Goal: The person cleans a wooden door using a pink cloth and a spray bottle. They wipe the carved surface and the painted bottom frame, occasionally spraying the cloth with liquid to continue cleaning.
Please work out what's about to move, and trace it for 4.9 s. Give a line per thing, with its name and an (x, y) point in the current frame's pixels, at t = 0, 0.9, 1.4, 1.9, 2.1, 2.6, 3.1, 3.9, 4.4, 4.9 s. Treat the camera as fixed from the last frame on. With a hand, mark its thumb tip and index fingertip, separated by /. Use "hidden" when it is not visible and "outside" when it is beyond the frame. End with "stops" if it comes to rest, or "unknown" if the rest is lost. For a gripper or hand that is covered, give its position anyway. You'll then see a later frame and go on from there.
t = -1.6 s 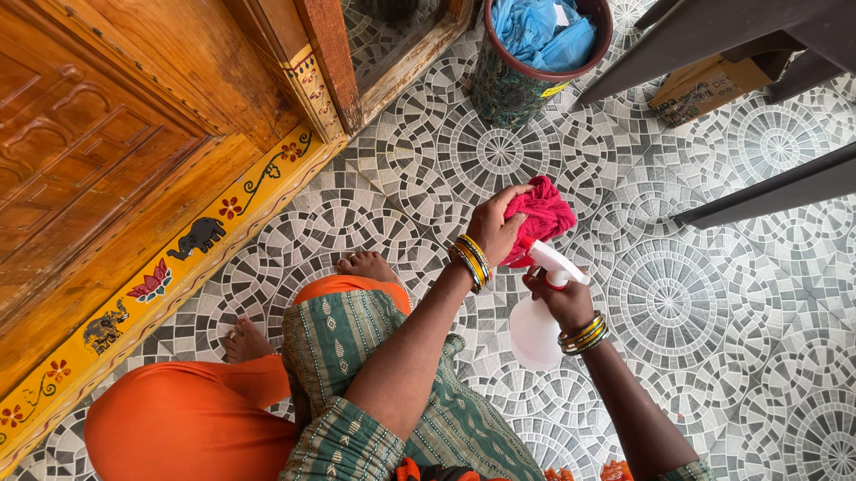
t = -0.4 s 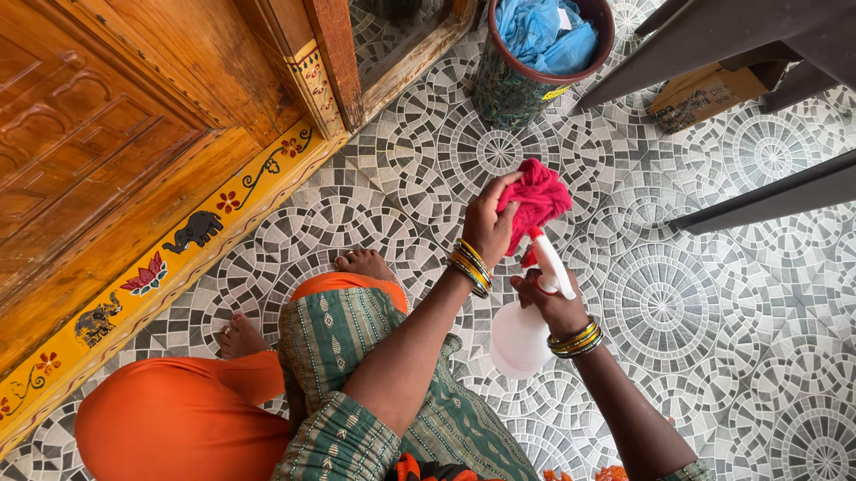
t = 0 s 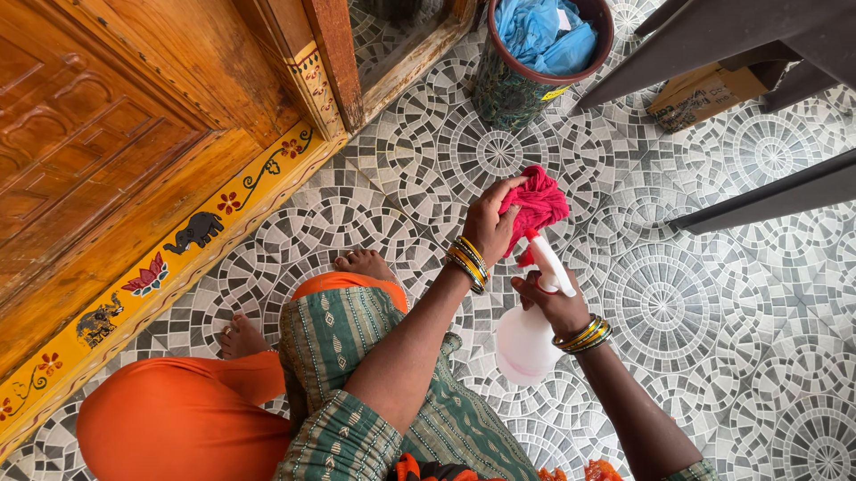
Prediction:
pink cloth: (535, 204) (541, 207) (531, 219) (521, 215) (482, 177) (474, 157) (499, 191) (517, 229) (448, 186) (108, 222)
white spray bottle with red nozzle: (532, 325) (527, 330) (537, 340) (549, 311) (536, 265) (517, 190) (519, 174) stops
left hand: (516, 204)/(524, 177) (521, 215)/(536, 183) (514, 211)/(518, 189) (504, 205)/(506, 187) (466, 166)/(465, 152) (450, 151)/(452, 135) (485, 182)/(490, 164) (516, 210)/(525, 187) (433, 178)/(432, 148) (88, 256)/(59, 245)
right hand: (515, 282)/(520, 264) (522, 288)/(518, 266) (518, 286)/(522, 269) (532, 263)/(536, 244) (539, 230)/(545, 209) (523, 167)/(530, 165) (523, 160)/(535, 147) (563, 201)/(570, 180) (469, 187)/(438, 165) (145, 167)/(63, 174)

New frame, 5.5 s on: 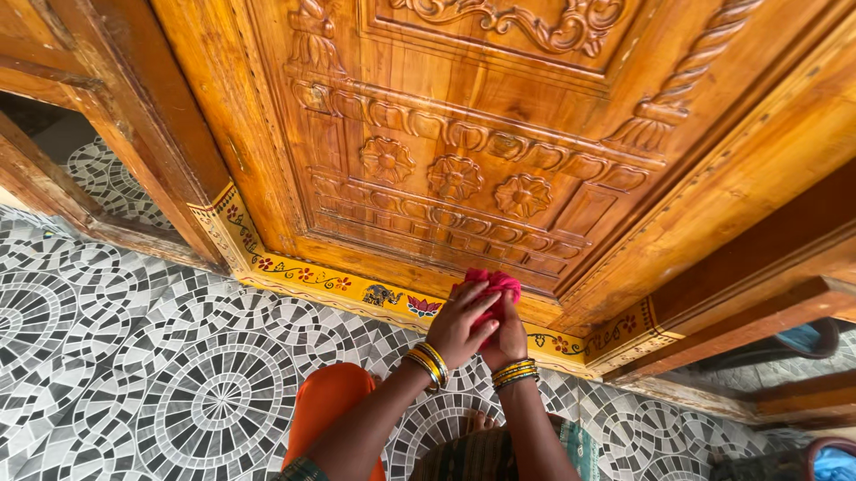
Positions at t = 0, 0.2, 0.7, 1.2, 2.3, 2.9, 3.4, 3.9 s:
pink cloth: (492, 290) (483, 294) (482, 290) (479, 280) (482, 280) (495, 93) outside (465, 44)
left hand: (492, 323)/(492, 288) (489, 325)/(479, 276) (498, 313)/(476, 267) (489, 292)/(467, 262) (470, 261)/(469, 236) (497, 124)/(516, 37) outside (423, 50)/(452, 5)
right hand: (505, 294)/(482, 280) (501, 297)/(477, 284) (499, 295)/(478, 278) (482, 299)/(490, 277) (485, 284)/(493, 254) (505, 98)/(501, 51) outside (496, 59)/(472, 27)

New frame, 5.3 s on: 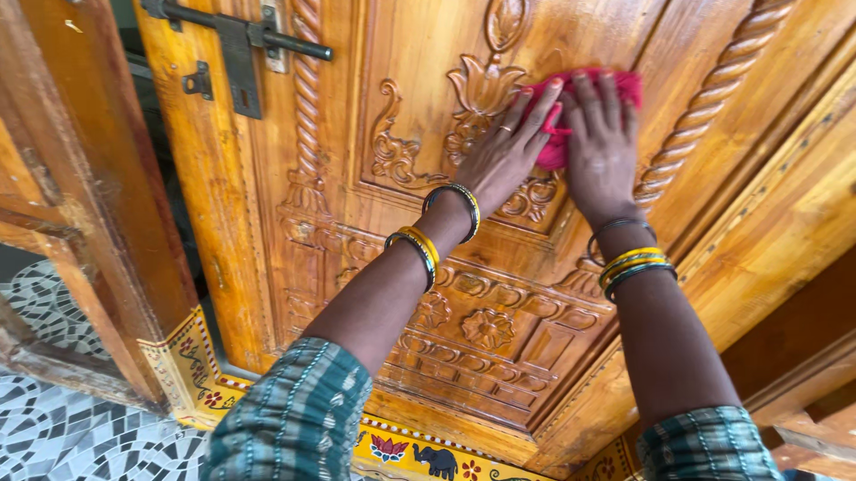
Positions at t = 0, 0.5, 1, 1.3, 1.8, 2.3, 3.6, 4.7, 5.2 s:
pink cloth: (575, 114) (530, 221) (588, 140) (553, 224) (572, 251) (601, 212) (628, 263) (546, 332) (521, 294)
left hand: (517, 151)/(550, 109) (497, 236)/(512, 210) (557, 144)/(585, 103) (526, 237)/(546, 199) (551, 258)/(577, 238) (565, 231)/(596, 195) (596, 292)/(625, 254) (527, 343)/(536, 331) (493, 303)/(509, 282)
right hand: (564, 148)/(562, 106) (530, 247)/(523, 217) (594, 170)/(601, 114) (536, 256)/(552, 205) (588, 263)/(576, 240) (561, 252)/(590, 199) (585, 296)/(619, 253) (561, 356)/(555, 331) (510, 320)/(518, 282)

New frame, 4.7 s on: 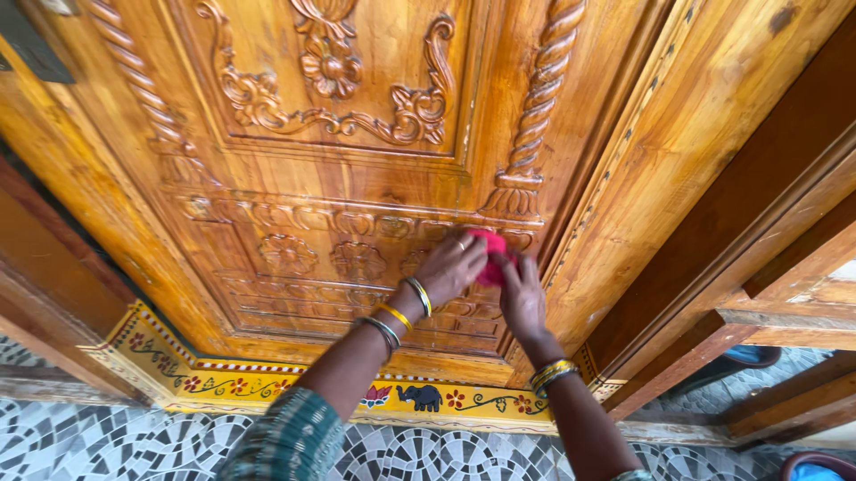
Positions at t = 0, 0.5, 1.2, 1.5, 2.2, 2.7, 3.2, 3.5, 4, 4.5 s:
pink cloth: (490, 255) (454, 220) (411, 316) (410, 209) (399, 276) (359, 260) (340, 170) (357, 207) (283, 137) (285, 143)
left hand: (471, 270)/(479, 256) (427, 236)/(440, 210) (399, 328)/(402, 307) (394, 246)/(400, 217) (392, 302)/(394, 279) (352, 282)/(340, 237) (337, 201)/(326, 163) (348, 245)/(342, 211) (287, 165)/(261, 117) (262, 179)/(249, 138)
right hand: (508, 277)/(496, 253) (448, 250)/(448, 208) (424, 327)/(416, 305) (423, 237)/(415, 211) (397, 299)/(398, 273) (381, 268)/(362, 247) (347, 205)/(338, 167) (356, 245)/(348, 217) (311, 154)/(282, 129) (293, 181)/(265, 149)

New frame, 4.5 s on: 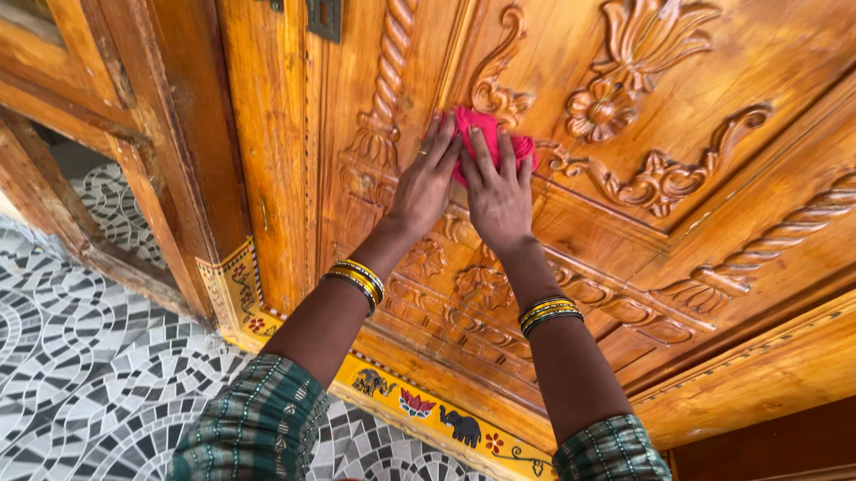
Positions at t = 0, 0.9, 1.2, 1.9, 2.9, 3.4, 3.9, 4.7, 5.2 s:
pink cloth: (487, 144) (561, 234) (548, 276) (527, 340) (558, 347) (574, 346) (633, 356) (592, 390) (673, 373)
left hand: (446, 170)/(458, 128) (514, 253)/(533, 219) (517, 289)/(549, 261) (501, 364)/(523, 335) (533, 366)/(562, 344) (546, 368)/(563, 345) (588, 378)/(621, 360) (563, 413)/(583, 392) (619, 403)/(659, 384)
right hand: (473, 182)/(466, 143) (553, 257)/(542, 222) (561, 308)/(553, 262) (536, 367)/(537, 332) (566, 366)/(578, 340) (551, 363)/(571, 344) (623, 375)/(644, 354) (579, 395)/(597, 386) (640, 384)/(664, 369)

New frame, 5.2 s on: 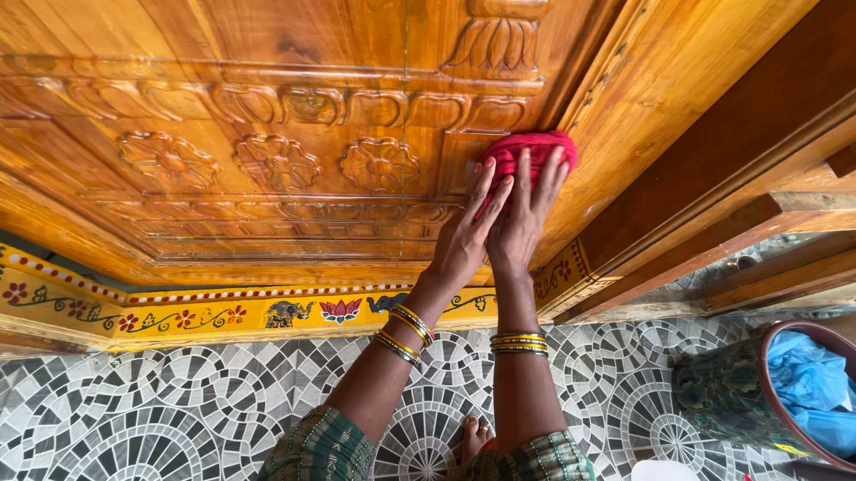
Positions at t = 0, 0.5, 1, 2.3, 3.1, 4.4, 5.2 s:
pink cloth: (528, 158) (495, 227) (480, 253) (420, 237) (453, 197) (395, 309) (424, 109)
left hand: (483, 221)/(507, 181) (471, 259)/(492, 229) (459, 276)/(463, 257) (414, 227)/(409, 216) (446, 223)/(461, 186) (463, 448)/(419, 366) (382, 158)/(400, 121)
right hand: (503, 188)/(522, 158) (475, 257)/(491, 228) (460, 273)/(467, 256) (434, 273)/(433, 203) (450, 210)/(467, 180) (402, 306)/(401, 258) (411, 171)/(419, 119)

